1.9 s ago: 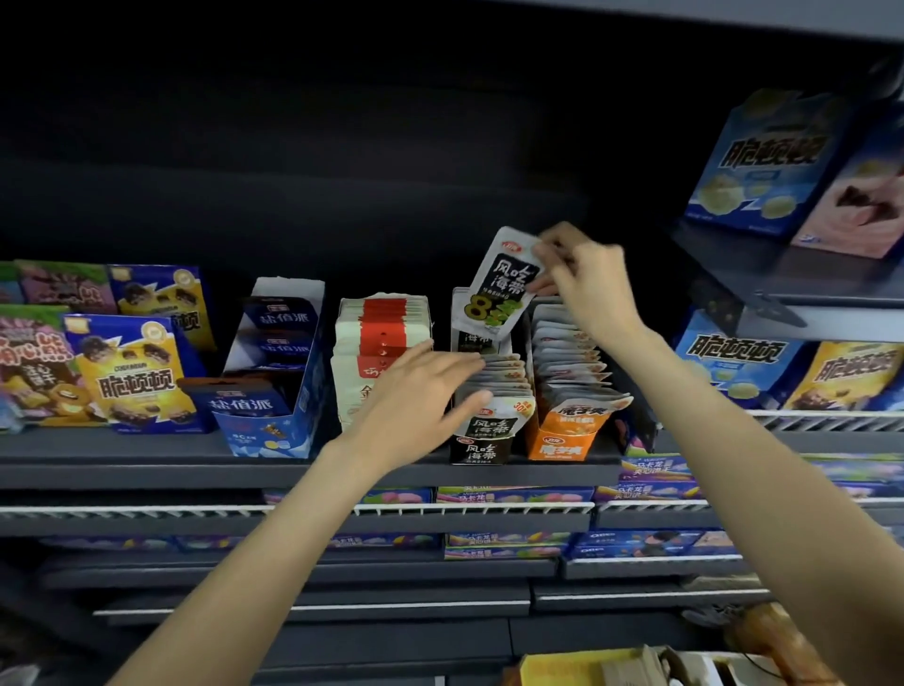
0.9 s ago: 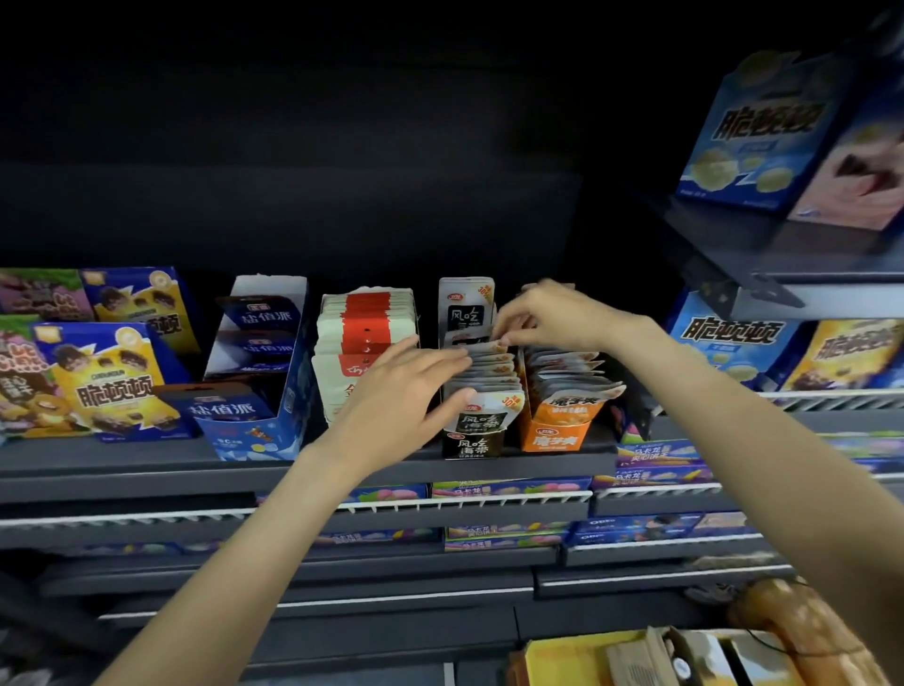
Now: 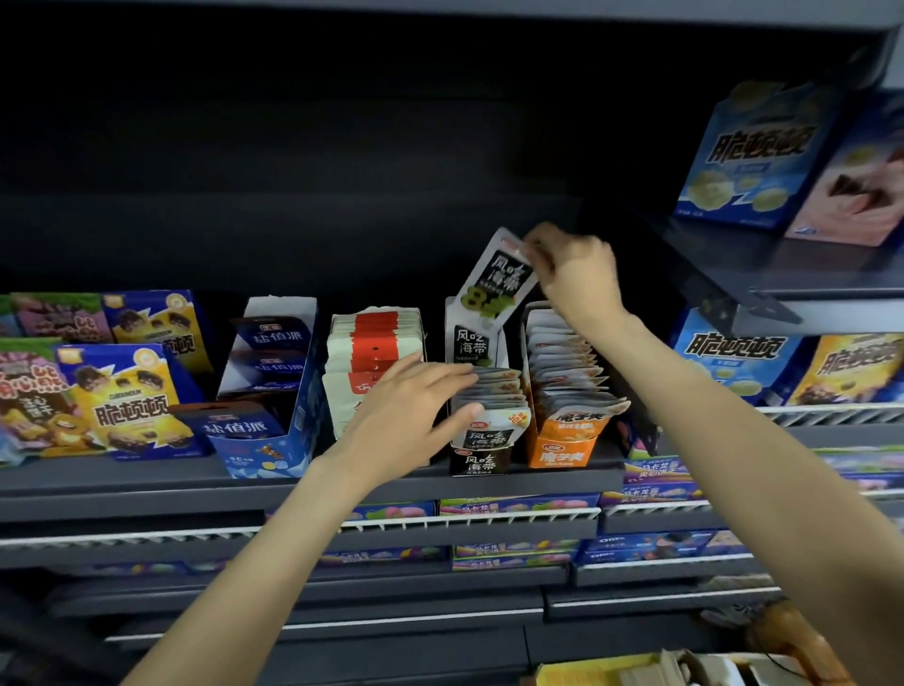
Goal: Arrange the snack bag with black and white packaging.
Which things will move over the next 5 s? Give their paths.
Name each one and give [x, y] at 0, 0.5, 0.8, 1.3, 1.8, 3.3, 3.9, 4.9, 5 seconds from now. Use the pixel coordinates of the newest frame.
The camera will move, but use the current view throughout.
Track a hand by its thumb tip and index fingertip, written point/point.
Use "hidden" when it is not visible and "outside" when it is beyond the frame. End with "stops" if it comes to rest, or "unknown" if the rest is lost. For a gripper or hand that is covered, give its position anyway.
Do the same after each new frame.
black and white kelp snack packet: [497, 281] [548, 269] [543, 331] [557, 373] [521, 428] [463, 340] [474, 356] stops
black and white kelp snack packet: hidden hidden hidden hidden hidden hidden [483, 363] [519, 316] [511, 322]
left hand: [482, 405]/[478, 369] [449, 343]/[433, 288] [454, 346]/[457, 333] [428, 364]/[431, 348] [419, 412]/[402, 326] [475, 398]/[471, 388] [477, 397]/[474, 389] [485, 335]/[481, 318] [475, 333]/[474, 319]
right hand: [529, 245]/[532, 242] [618, 235]/[613, 223] [597, 267]/[593, 261] [584, 311]/[589, 297] [593, 346]/[584, 352] [468, 311]/[477, 292] [486, 346]/[487, 347] [553, 230]/[553, 232] [552, 229]/[548, 224]

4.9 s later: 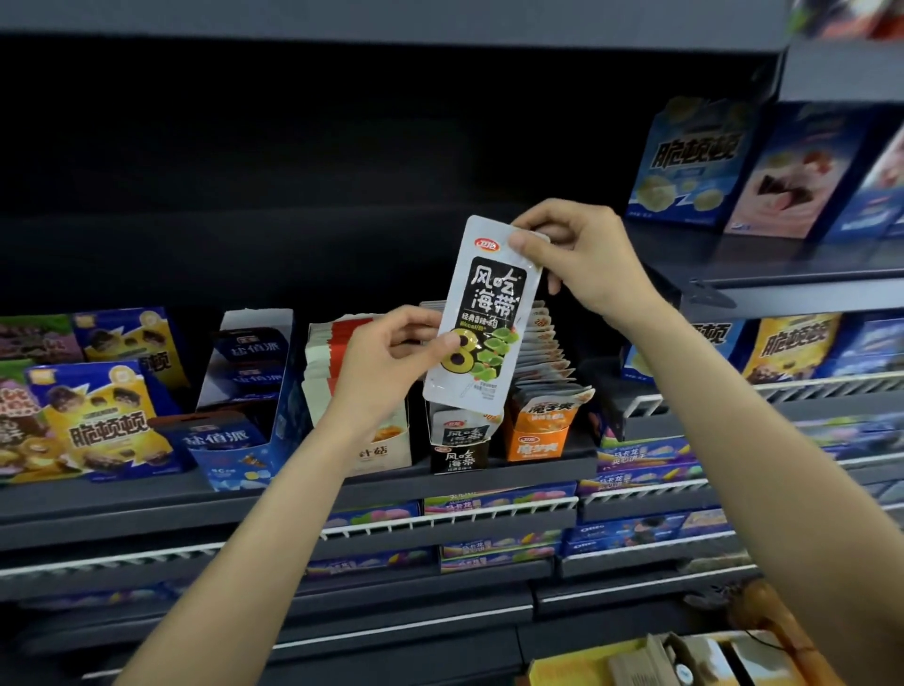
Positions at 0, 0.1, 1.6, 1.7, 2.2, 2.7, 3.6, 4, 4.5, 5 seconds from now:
black and white kelp snack packet: [486, 314] [478, 321] [472, 280] [472, 288] [446, 296] [437, 341] stops
black and white kelp snack packet: hidden hidden hidden hidden hidden hidden [459, 375] [460, 372] [460, 341] [485, 288]
left hand: [455, 333]/[450, 317] [446, 331]/[444, 318] [412, 334]/[415, 315] [419, 344]/[431, 332] [445, 404]/[444, 390] [444, 410]/[444, 395] [438, 411]/[445, 397] [439, 412]/[444, 396] [441, 410]/[447, 393] [412, 337]/[412, 302]
right hand: [512, 233]/[511, 235] [511, 232]/[507, 227] [545, 206]/[526, 243] [532, 236]/[528, 248] [480, 269]/[474, 261] [451, 319]/[450, 317] [451, 363]/[443, 362] [456, 373]/[461, 370] [459, 307]/[467, 306] [502, 228]/[509, 225]

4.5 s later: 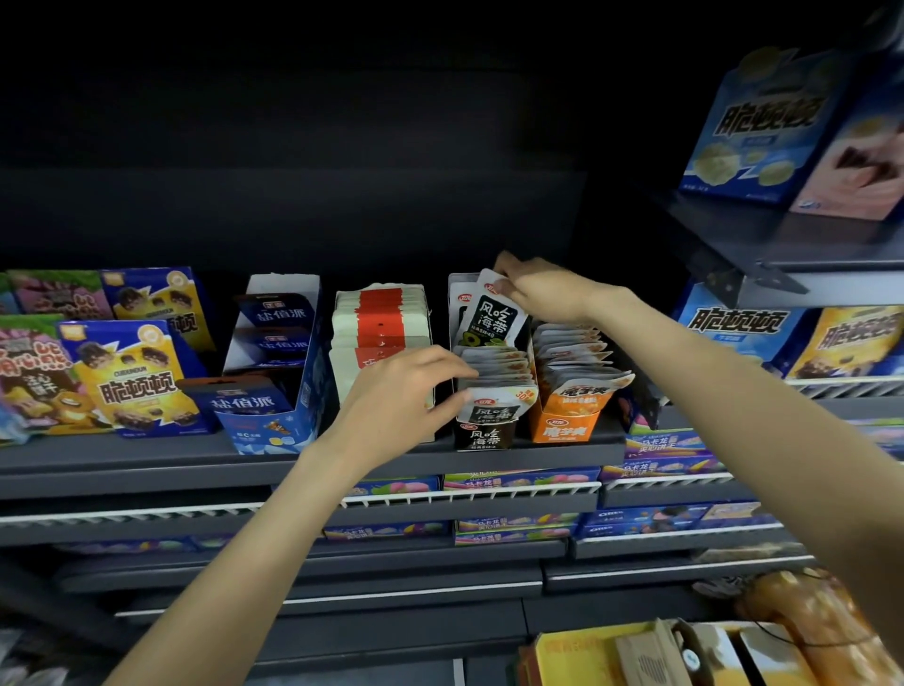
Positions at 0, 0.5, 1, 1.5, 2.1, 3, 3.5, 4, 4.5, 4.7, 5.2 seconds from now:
black and white kelp snack packet: [492, 317] [527, 259] [542, 297] [522, 292] [510, 305] [512, 270] [479, 320] [483, 309] stops
black and white kelp snack packet: hidden hidden hidden hidden hidden hidden hidden [488, 348] [484, 337] [481, 326] [515, 258]
left hand: [473, 388]/[477, 370] [445, 310]/[447, 273] [485, 326]/[486, 313] [436, 338]/[452, 322] [429, 362]/[423, 368] [468, 353]/[471, 335] [453, 361]/[466, 352] [465, 340]/[474, 322] [465, 322]/[461, 318] [457, 298]/[456, 295] [456, 324]/[462, 312]
right hand: [493, 281]/[500, 280] [550, 195]/[554, 193] [582, 224]/[587, 233] [593, 226]/[582, 250] [589, 264]/[576, 230] [537, 237]/[532, 226] [469, 297]/[478, 273] [499, 344]/[493, 340] [494, 302]/[471, 303] [493, 297]/[471, 295] [547, 232]/[549, 220]

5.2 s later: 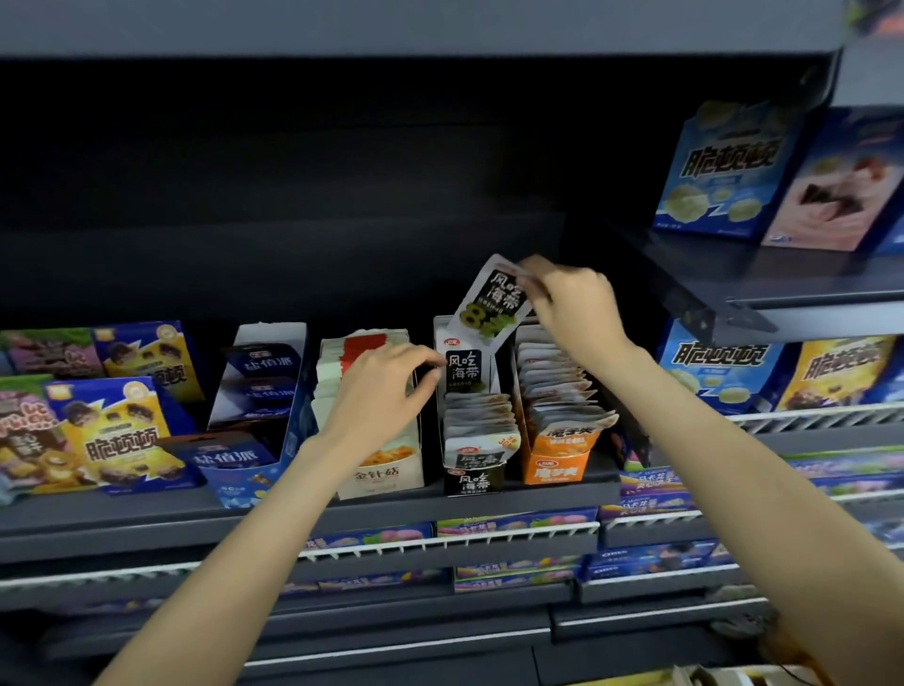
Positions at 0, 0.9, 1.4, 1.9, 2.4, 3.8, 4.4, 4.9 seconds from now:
black and white kelp snack packet: [493, 303] [504, 351] [496, 357] [483, 321] [494, 290] [460, 331] hidden hidden
black and white kelp snack packet: hidden hidden hidden hidden hidden [467, 377] [531, 307] [507, 348]
left hand: [438, 369]/[444, 356] [415, 365]/[415, 369] [411, 385]/[409, 382] [404, 355]/[405, 364] [437, 407]/[443, 387] [448, 357]/[447, 340] [453, 361]/[450, 356] [435, 376]/[437, 366]
right hand: [524, 276]/[525, 264] [575, 318]/[566, 312] [572, 313]/[562, 305] [556, 261]/[555, 260] [554, 239]/[543, 235] [472, 357]/[467, 345] [589, 278]/[587, 278] [582, 302]/[567, 314]

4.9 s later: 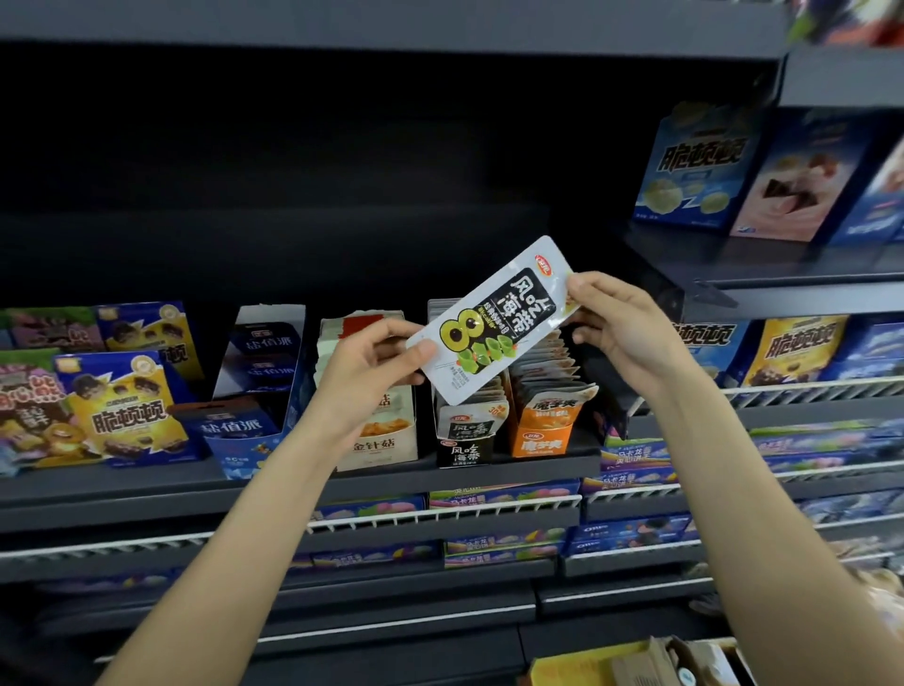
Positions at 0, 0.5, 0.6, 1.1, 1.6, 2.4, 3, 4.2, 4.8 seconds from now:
black and white kelp snack packet: [497, 320] [480, 351] [474, 352] [475, 339] [508, 302] [453, 331] [455, 352] stops
black and white kelp snack packet: hidden hidden hidden hidden hidden hidden hidden [462, 329] [512, 272]
left hand: [432, 345]/[434, 336] [411, 386]/[418, 381] [408, 388]/[409, 390] [396, 366]/[391, 381] [429, 328]/[419, 330] [462, 404]/[463, 401] [461, 402]/[461, 399] [429, 328]/[431, 302] [438, 325]/[440, 312]
right hand: [566, 280]/[552, 290] [556, 322]/[539, 299] [548, 327]/[538, 299] [555, 319]/[547, 289] [563, 281]/[566, 285] [464, 301]/[468, 301] [458, 352]/[463, 340] [473, 304]/[468, 292] [553, 269]/[548, 258]

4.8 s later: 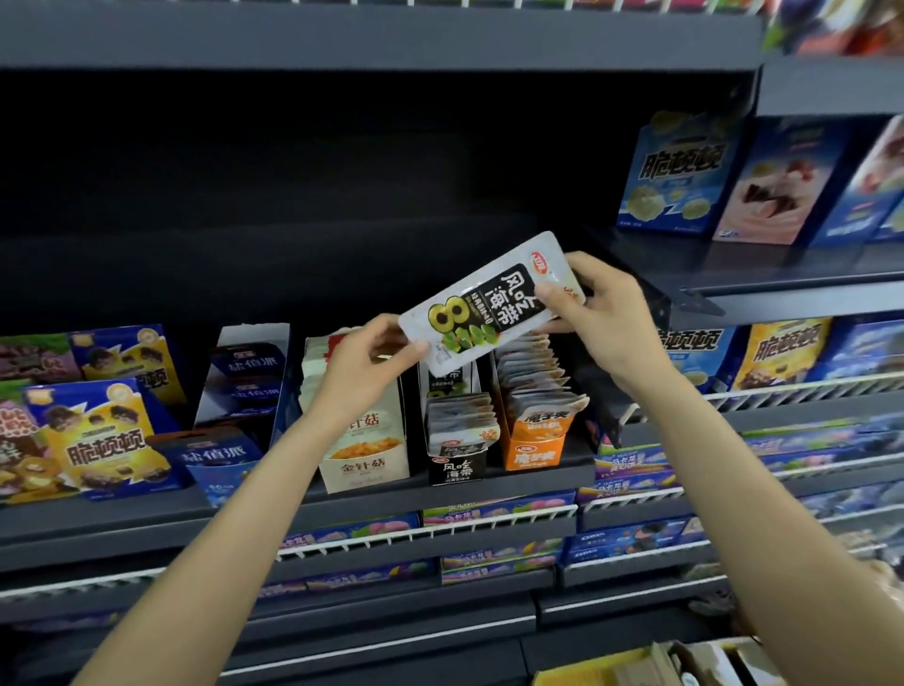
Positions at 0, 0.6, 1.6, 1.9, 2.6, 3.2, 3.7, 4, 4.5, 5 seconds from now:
black and white kelp snack packet: [493, 304] [455, 420] [473, 360] [474, 308] [440, 358] [450, 332] [450, 332] [450, 332] hidden hidden
black and white kelp snack packet: hidden hidden hidden hidden hidden hidden [452, 373] [463, 313] [508, 317] [495, 352]
left hand: [425, 343]/[426, 328] [391, 394]/[405, 386] [411, 343]/[409, 348] [423, 383]/[424, 370] [435, 394]/[440, 382] [437, 370]/[439, 370] [430, 341]/[428, 337] [427, 378]/[428, 371] [442, 373]/[434, 355] [422, 381]/[422, 376]
right hand: [539, 282]/[533, 271] [573, 330]/[545, 319] [547, 291]/[547, 291] [527, 268]/[523, 266] [434, 341]/[440, 308] [464, 354]/[446, 346] [455, 356]/[454, 347] [486, 288]/[489, 272] [553, 295]/[553, 284] [561, 311]/[544, 324]

